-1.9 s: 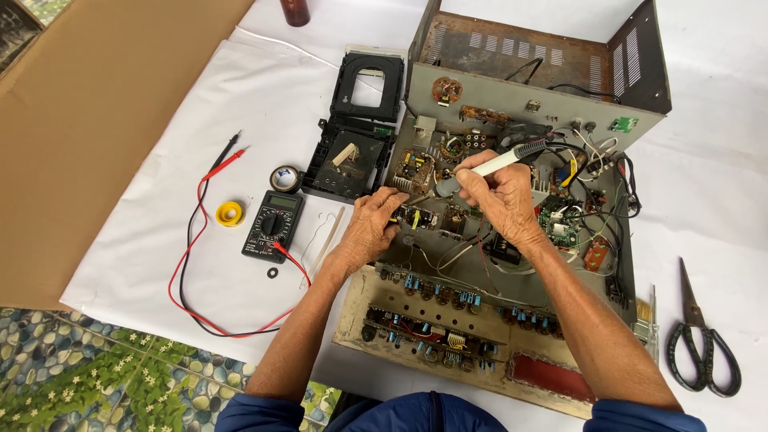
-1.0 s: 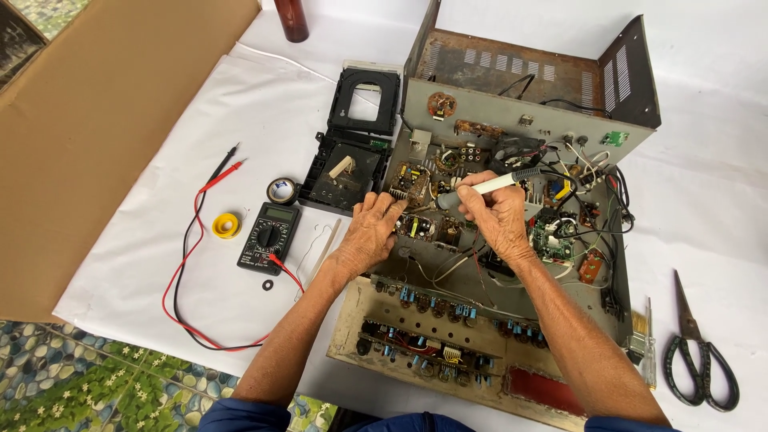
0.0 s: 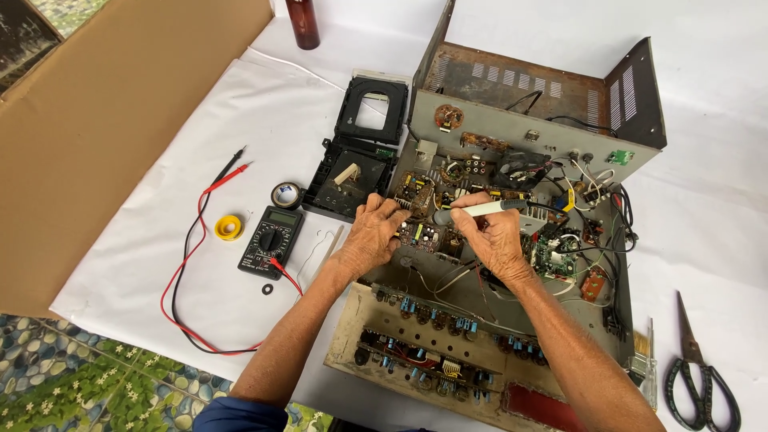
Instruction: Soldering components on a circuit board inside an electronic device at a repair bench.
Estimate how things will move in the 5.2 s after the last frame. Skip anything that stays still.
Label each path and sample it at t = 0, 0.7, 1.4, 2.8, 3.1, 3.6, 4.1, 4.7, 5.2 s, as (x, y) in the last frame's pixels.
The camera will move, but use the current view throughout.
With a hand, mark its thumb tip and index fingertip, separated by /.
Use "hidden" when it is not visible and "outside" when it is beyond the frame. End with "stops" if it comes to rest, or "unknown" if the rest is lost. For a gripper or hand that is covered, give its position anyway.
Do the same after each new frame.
white and grey soldering iron: (475, 211) (471, 217) (435, 198) (459, 202) (457, 203) (449, 207) (446, 203) (452, 203) (453, 205)
right hand: (461, 203)/(458, 212) (443, 218)/(448, 213) (420, 207)/(424, 199) (432, 212)/(438, 214) (426, 219)/(434, 200) (424, 213)/(428, 207) (425, 220)/(425, 211) (429, 214)/(428, 205) (428, 215)/(431, 204)

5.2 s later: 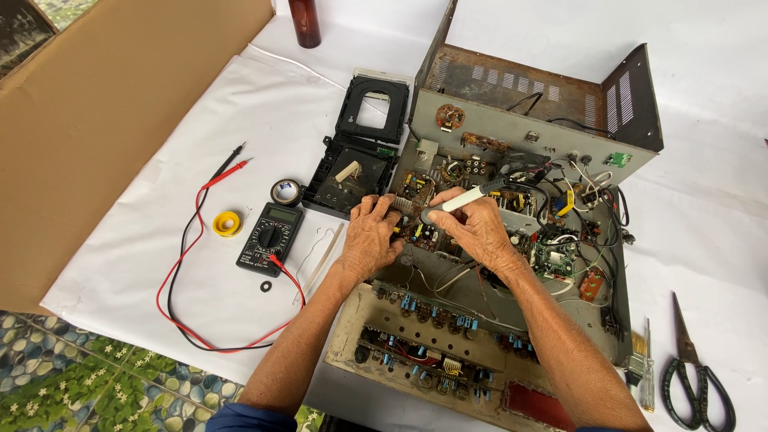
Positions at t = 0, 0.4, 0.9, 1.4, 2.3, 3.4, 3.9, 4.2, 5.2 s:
right hand: (430, 213)/(432, 203) (431, 217)/(434, 207) (433, 214)/(436, 208) (432, 216)/(436, 207) (429, 210)/(433, 215) (434, 216)/(429, 216) (424, 221)/(436, 221) (426, 216)/(429, 205) (432, 204)/(433, 201)

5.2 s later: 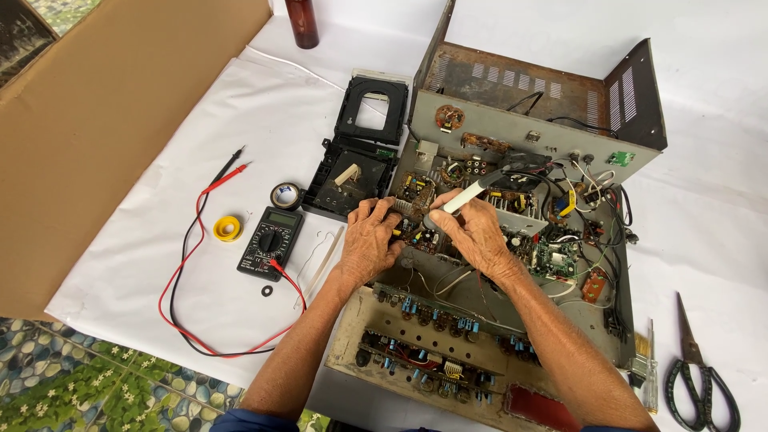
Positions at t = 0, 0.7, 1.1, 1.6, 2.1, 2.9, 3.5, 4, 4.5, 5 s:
right hand: (431, 207)/(432, 203) (431, 214)/(430, 207) (430, 214)/(431, 205) (427, 218)/(429, 209) (429, 216)/(431, 209) (430, 216)/(433, 209) (426, 218)/(434, 210) (418, 224)/(436, 216) (444, 226)/(441, 223) (436, 225)/(444, 211)

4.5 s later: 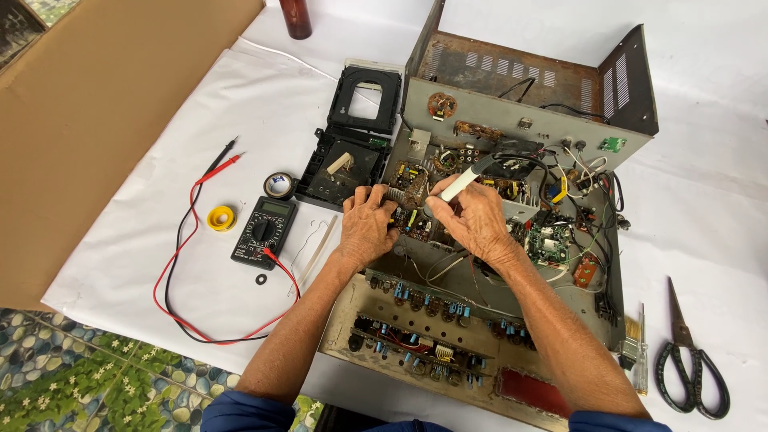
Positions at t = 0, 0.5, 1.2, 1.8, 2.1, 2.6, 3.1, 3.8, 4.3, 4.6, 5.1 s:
white and grey soldering iron: (454, 188) (454, 200) (455, 199) (460, 199) (460, 198) (456, 201) stops
right hand: (435, 211)/(432, 208) (428, 211)/(436, 197) (449, 232)/(436, 211) (450, 226)/(440, 210) (450, 223)/(441, 208) (445, 222)/(438, 209) (443, 221)/(438, 208) (450, 222)/(431, 210) (439, 220)/(432, 205) stops

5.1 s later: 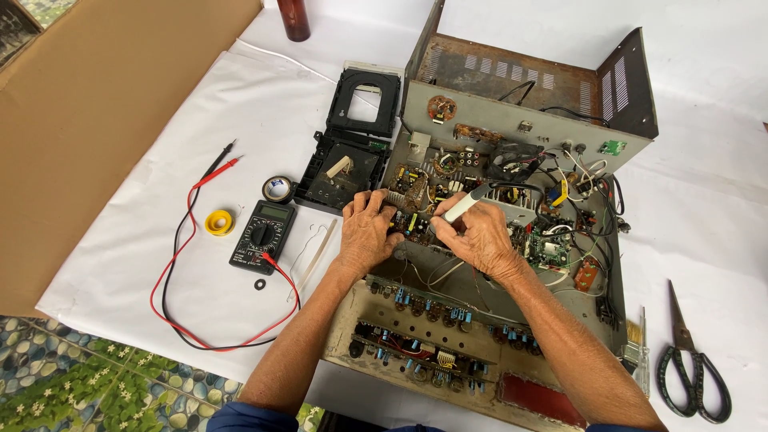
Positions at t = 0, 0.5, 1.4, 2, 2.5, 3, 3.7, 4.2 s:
white and grey soldering iron: (456, 211) (458, 210) (462, 204) (462, 205) (460, 206) (461, 206) (465, 203) (470, 202)
right hand: (442, 227)/(436, 212) (443, 230)/(437, 213) (436, 222)/(439, 202) (442, 224)/(447, 219) (454, 226)/(437, 218) (434, 224)/(442, 204) (446, 221)/(451, 218) (443, 216)/(449, 205)

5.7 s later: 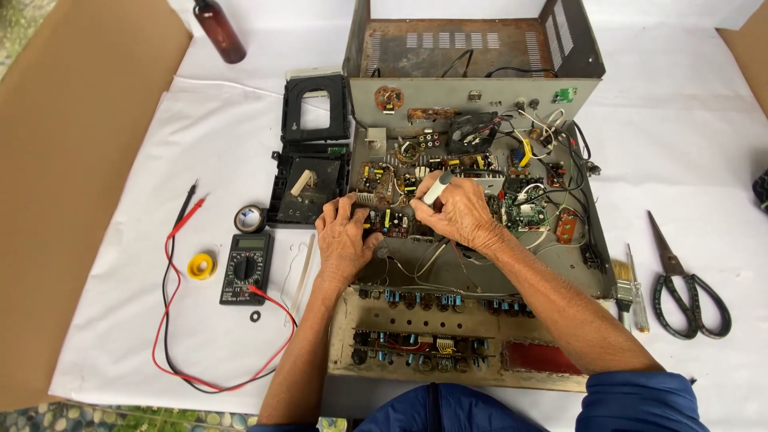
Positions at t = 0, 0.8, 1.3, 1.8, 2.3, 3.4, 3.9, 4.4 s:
white and grey soldering iron: (432, 193) (447, 202) (448, 200) (448, 204) (446, 199) (432, 189) (431, 184) (431, 181)
right hand: (407, 196)/(434, 206) (413, 200)/(429, 203) (417, 197)/(427, 202) (410, 206)/(425, 205) (410, 198)/(417, 200) (406, 199)/(404, 190) (407, 194)/(406, 186) (409, 189)/(408, 183)

